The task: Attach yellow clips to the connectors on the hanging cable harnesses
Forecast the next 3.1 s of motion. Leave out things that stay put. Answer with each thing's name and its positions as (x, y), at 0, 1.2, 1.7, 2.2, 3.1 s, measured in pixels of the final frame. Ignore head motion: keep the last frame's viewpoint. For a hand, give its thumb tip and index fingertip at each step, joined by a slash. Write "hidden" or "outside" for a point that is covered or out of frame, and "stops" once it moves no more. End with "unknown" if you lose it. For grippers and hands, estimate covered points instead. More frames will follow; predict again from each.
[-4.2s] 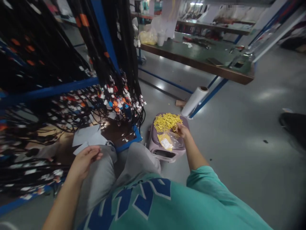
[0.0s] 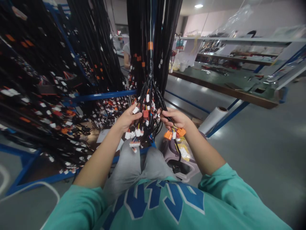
black cable harness with coloured connectors: (151, 93) (150, 98) (151, 99) (149, 98) (145, 95)
left hand: (144, 114)/(143, 104) (158, 131)/(154, 126) (148, 133)/(152, 128) (146, 118)/(156, 128) (148, 122)/(142, 123)
right hand: (161, 113)/(159, 113) (154, 119)/(152, 111) (155, 116)/(153, 111) (151, 114)/(150, 113) (150, 117)/(141, 110)

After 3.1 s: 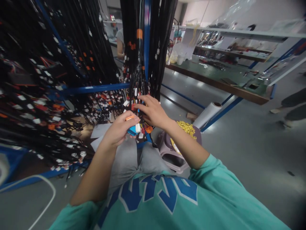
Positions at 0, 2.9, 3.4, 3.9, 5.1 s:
black cable harness with coloured connectors: (140, 88) hidden hidden (154, 84) (147, 86)
small yellow clip: hidden hidden (197, 128) (188, 116) (164, 114)
right hand: (144, 112)/(135, 105) (193, 130)/(193, 129) (196, 127)/(196, 126) (187, 119)/(187, 114) (162, 115)/(166, 110)

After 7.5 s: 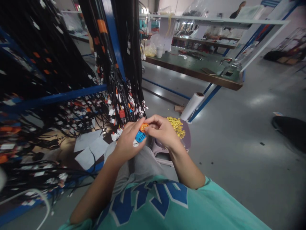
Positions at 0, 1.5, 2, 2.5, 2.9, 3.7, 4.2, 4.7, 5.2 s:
black cable harness with coloured connectors: (119, 93) (123, 92) (136, 93) (135, 94) (133, 95) (132, 93) (128, 92) (122, 95) (123, 96)
small yellow clip: hidden hidden hidden hidden hidden hidden (169, 122) (157, 126) (149, 126)
left hand: (143, 135)/(147, 118) (140, 130)/(140, 116) (144, 123)/(147, 112) (145, 122)/(146, 112) (143, 125)/(144, 113) (142, 125)/(147, 112) (145, 124)/(151, 116) (144, 128)/(147, 119) (142, 126)/(147, 117)
right hand: (142, 130)/(145, 125) (186, 123)/(187, 125) (178, 130)/(178, 128) (183, 126)/(183, 127) (184, 126)/(185, 126) (180, 128)/(180, 127) (170, 124)/(168, 119) (153, 131)/(158, 123) (144, 127)/(149, 123)

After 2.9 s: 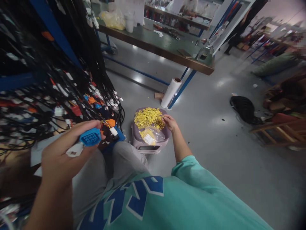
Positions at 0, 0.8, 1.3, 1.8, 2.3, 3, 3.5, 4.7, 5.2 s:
black cable harness with coloured connectors: (67, 95) (67, 91) (52, 90) (34, 98) (37, 98) (23, 98) (25, 100) (22, 100) (28, 98)
small yellow clip: hidden hidden (142, 123) (116, 143) (101, 146) (102, 147) (100, 147) (105, 148) hidden
left hand: (101, 137)/(97, 121) (100, 137)/(103, 119) (103, 137)/(108, 124) (101, 144)/(103, 130) (96, 143)/(102, 128) (94, 147)/(101, 135) (95, 146)/(101, 133) (98, 151)/(108, 137) (100, 151)/(110, 136)
right hand: (163, 117)/(164, 117) (159, 120)/(159, 118) (142, 126)/(141, 119) (109, 154)/(117, 137) (92, 149)/(101, 142) (96, 150)/(100, 137) (98, 153)/(100, 140) (100, 155)/(106, 141) (103, 148)/(109, 141)

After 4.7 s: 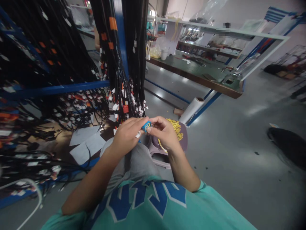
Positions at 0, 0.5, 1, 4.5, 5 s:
left hand: (143, 128)/(152, 119) (143, 129)/(152, 120) (140, 126)/(140, 113) (140, 130)/(147, 127) (144, 129)/(150, 125)
right hand: (146, 128)/(149, 123) (147, 126)/(149, 125) (154, 120)/(152, 114) (137, 121)/(135, 117) (139, 120)/(135, 113)

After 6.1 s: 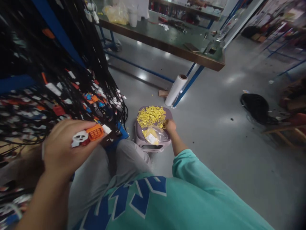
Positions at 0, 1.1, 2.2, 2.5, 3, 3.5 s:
black cable harness with coloured connectors: (63, 91) (29, 91) outside (0, 98) outside (8, 108)
left hand: (106, 133)/(96, 125) (96, 138)/(95, 131) (90, 146)/(93, 141) (95, 146)/(95, 139) (73, 167)/(66, 166) (77, 169)/(60, 155)
right hand: (165, 123)/(165, 122) (92, 151)/(78, 148) (74, 165)/(88, 143) (77, 162)/(93, 139) (95, 128)/(96, 124) (56, 143)/(67, 126)

